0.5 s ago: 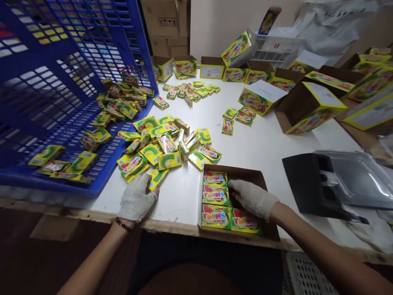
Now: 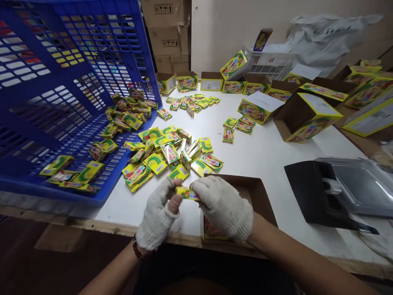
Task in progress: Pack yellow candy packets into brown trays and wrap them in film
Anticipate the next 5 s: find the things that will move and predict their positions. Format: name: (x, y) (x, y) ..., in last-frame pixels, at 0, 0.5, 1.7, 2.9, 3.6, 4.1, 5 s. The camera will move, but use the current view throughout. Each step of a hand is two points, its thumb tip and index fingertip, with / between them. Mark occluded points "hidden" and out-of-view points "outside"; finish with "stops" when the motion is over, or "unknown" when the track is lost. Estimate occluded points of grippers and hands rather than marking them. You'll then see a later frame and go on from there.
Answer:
stack of yellow candy packets: (187, 193) (189, 177) hidden (245, 208) stops
stack of yellow candy packets: hidden hidden hidden (213, 165) (243, 188) (240, 188) hidden
left hand: (178, 187)/(177, 178) (171, 178)/(178, 168) (243, 257)/(233, 225) (210, 174)/(209, 161) (230, 218)/(228, 197) (238, 208)/(232, 203) (257, 226)/(254, 199)

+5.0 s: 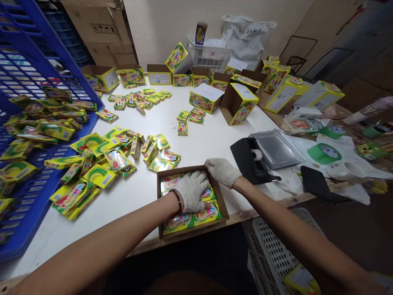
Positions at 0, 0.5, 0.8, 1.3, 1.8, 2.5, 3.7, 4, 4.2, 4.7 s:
yellow candy packet: (170, 157) (170, 157) (168, 157) (195, 179) (200, 174) (191, 183) stops
stack of yellow candy packets: hidden hidden hidden hidden hidden hidden (109, 218) (105, 225) (106, 220) (87, 211)
left hand: (211, 207)/(208, 184) (201, 205)/(197, 196) (193, 213)/(193, 193) (184, 213)/(183, 202) (211, 205)/(209, 180) (182, 194)/(182, 187) (105, 226)/(107, 202) (96, 228)/(94, 211) (79, 218)/(75, 210) (65, 212)/(88, 202)
right hand: (207, 165)/(205, 171) (175, 156)/(177, 154) (172, 160)/(175, 155) (201, 174)/(198, 174) (208, 167)/(205, 170) (196, 163)/(195, 168) (131, 211)/(121, 202) (127, 217)/(120, 213) (118, 221)/(121, 210) (89, 216)/(100, 201)

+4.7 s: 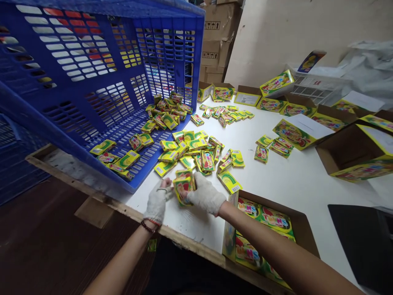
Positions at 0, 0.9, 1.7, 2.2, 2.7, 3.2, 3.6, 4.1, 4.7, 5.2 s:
stack of yellow candy packets: (185, 187) (234, 202) (247, 253) (251, 253) stops
stack of yellow candy packets: hidden hidden hidden hidden (203, 194) (182, 192) (194, 196) (191, 180) (197, 182) (250, 219)
left hand: (167, 178)/(175, 178) (180, 182)/(184, 178) (239, 239)/(228, 210) (211, 163)/(208, 148) (186, 181)/(188, 173) (169, 182)/(177, 178) (167, 172)/(166, 166) (178, 174)/(183, 177) (176, 176)/(180, 166) (240, 211)/(235, 196)
right hand: (180, 191)/(186, 183) (228, 197)/(222, 183) (234, 226)/(236, 239) (236, 227)/(237, 237) (212, 194)/(207, 192) (185, 200)/(184, 185) (191, 198)/(198, 191) (186, 177)/(192, 174) (198, 189)/(197, 175) (242, 207)/(246, 221)

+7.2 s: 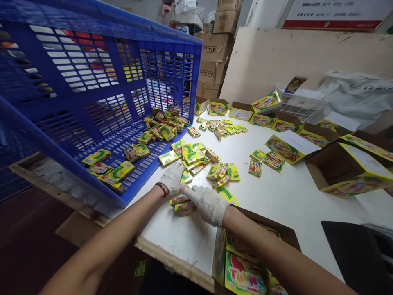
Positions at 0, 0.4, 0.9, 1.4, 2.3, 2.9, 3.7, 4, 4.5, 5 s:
stack of yellow candy packets: (183, 204) (188, 187) (216, 197) (255, 212) (240, 219) (246, 215) stops
stack of yellow candy packets: hidden hidden hidden hidden hidden hidden (237, 178) (255, 181) (234, 191) (230, 188)
left hand: (191, 184)/(187, 173) (179, 175)/(184, 176) (176, 187)/(177, 179) (274, 284)/(264, 256) outside/(263, 260) (231, 210)/(225, 196) (223, 176)/(225, 173) (227, 191)/(234, 181) (227, 175)/(224, 174) (225, 177)/(221, 184)
right hand: (196, 205)/(184, 193) (193, 200)/(194, 190) (186, 204)/(179, 191) (262, 216)/(255, 205) (245, 216)/(243, 215) (266, 231)/(255, 215) (274, 185)/(263, 186) (261, 180)/(257, 172) (243, 193)/(236, 186) (231, 194)/(231, 186)

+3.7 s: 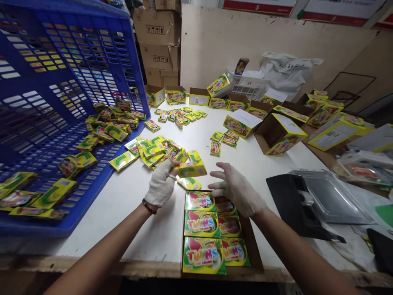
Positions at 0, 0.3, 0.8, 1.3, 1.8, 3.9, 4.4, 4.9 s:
stack of yellow candy packets: (192, 166) (208, 164) (196, 178) (191, 176) (215, 166) (241, 253) stops
yellow candy packet: hidden hidden hidden hidden hidden hidden (159, 161) (178, 175)
left hand: (177, 168)/(180, 164) (188, 181)/(193, 169) (187, 165)/(185, 165) (186, 167)/(183, 175) (208, 218)/(213, 202) unknown
right hand: (218, 166)/(213, 168) (211, 163)/(210, 156) (204, 177)/(198, 173) (193, 182)/(193, 174) (214, 178)/(212, 165) (225, 186)/(215, 178) (240, 221)/(231, 216) (232, 221)/(226, 219)

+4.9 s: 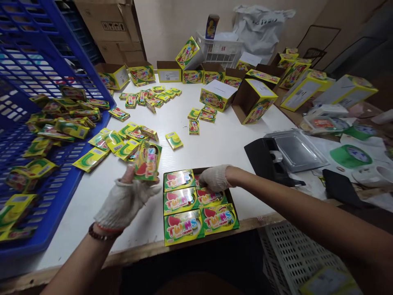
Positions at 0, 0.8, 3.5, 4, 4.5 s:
yellow candy packet: (147, 161) (208, 175) (200, 178) stops
yellow candy packet: hidden hidden hidden (214, 180) (206, 194)
left hand: (139, 162)/(150, 164) (177, 164)/(175, 154) unknown
right hand: (212, 192)/(208, 191) (218, 168)/(213, 169) (209, 190)/(204, 185) (222, 174)/(217, 173) (215, 196)/(213, 188)

